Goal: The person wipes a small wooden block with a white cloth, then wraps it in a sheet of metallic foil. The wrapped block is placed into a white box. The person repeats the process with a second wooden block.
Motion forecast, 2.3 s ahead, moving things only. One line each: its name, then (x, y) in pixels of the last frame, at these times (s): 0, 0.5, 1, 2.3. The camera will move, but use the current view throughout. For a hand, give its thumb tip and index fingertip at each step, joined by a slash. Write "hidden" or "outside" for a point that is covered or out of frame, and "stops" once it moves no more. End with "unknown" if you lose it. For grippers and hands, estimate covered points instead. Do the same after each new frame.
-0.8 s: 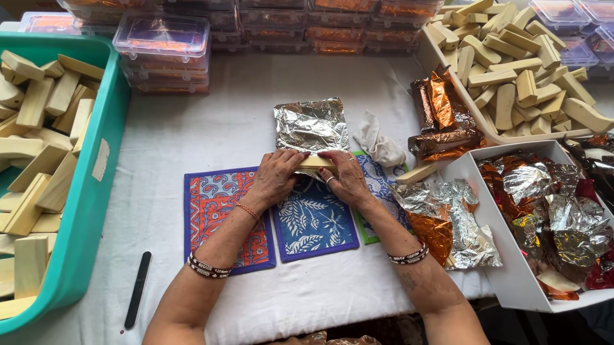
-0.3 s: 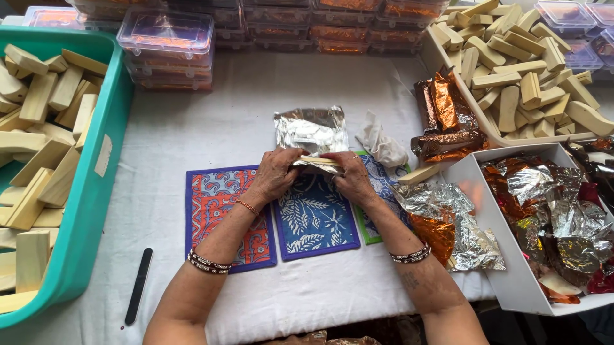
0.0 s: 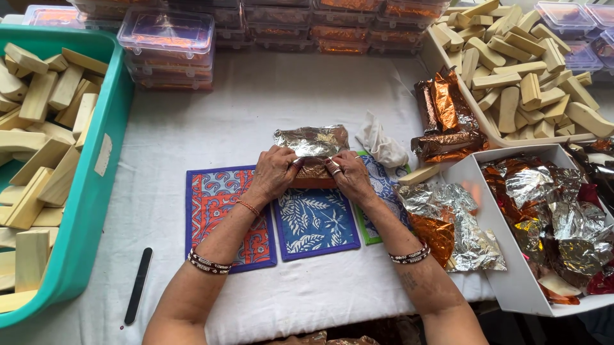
left hand: (300, 162)/(298, 159) (318, 177)/(311, 169) (312, 172)/(306, 166) (305, 166)/(300, 163)

